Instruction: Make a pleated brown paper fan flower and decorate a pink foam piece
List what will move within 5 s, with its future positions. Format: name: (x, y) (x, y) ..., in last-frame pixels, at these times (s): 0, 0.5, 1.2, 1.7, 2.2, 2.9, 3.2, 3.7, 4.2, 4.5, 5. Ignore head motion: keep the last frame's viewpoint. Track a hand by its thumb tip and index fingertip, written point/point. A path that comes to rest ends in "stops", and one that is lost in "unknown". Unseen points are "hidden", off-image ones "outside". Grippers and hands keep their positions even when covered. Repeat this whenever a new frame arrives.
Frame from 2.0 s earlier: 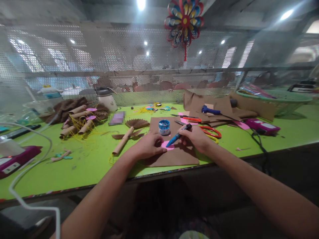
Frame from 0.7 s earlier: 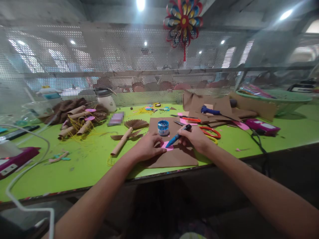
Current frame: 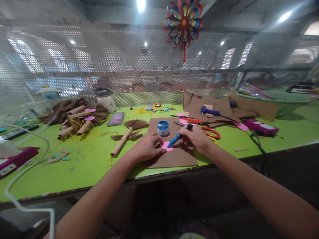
blue pen with black end: (179, 135) (180, 133) (180, 133) (180, 133) (179, 134) (180, 133) (180, 135) (180, 133) (181, 134) (180, 134) (181, 115)
right hand: (179, 132)/(181, 137) (182, 128)/(184, 133) (181, 130)/(182, 135) (180, 131)/(182, 135) (180, 130)/(182, 135) (181, 130)/(182, 134) (180, 131)/(181, 135) (180, 130)/(182, 135) (181, 131)/(183, 135) (181, 130)/(182, 134) (181, 112)/(182, 117)

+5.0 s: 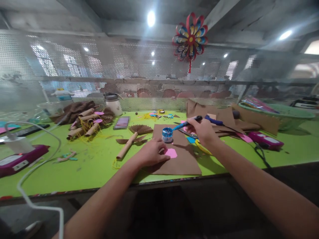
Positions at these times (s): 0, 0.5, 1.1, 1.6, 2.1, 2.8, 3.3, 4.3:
blue pen with black end: (187, 123) (172, 124) (184, 117) (187, 141) stops
right hand: (187, 121)/(188, 125) (168, 125)/(172, 128) (184, 115)/(185, 119) (188, 137)/(188, 140) (184, 139)/(186, 145) (183, 140)/(185, 144) (183, 139)/(186, 148) (184, 139)/(187, 148)

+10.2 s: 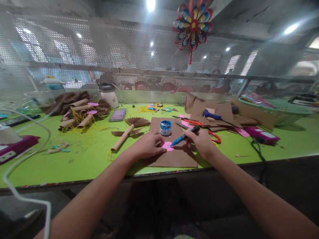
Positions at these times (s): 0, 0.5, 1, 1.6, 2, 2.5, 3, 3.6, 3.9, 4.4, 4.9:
right hand: (184, 131)/(186, 141) (182, 132)/(185, 143) (183, 132)/(186, 143) (184, 132)/(186, 141) (186, 128)/(187, 137) (186, 129)/(186, 133) (186, 130)/(187, 135) (188, 126)/(187, 135) (183, 131)/(182, 133) (186, 129)/(192, 138) (185, 129)/(188, 138)

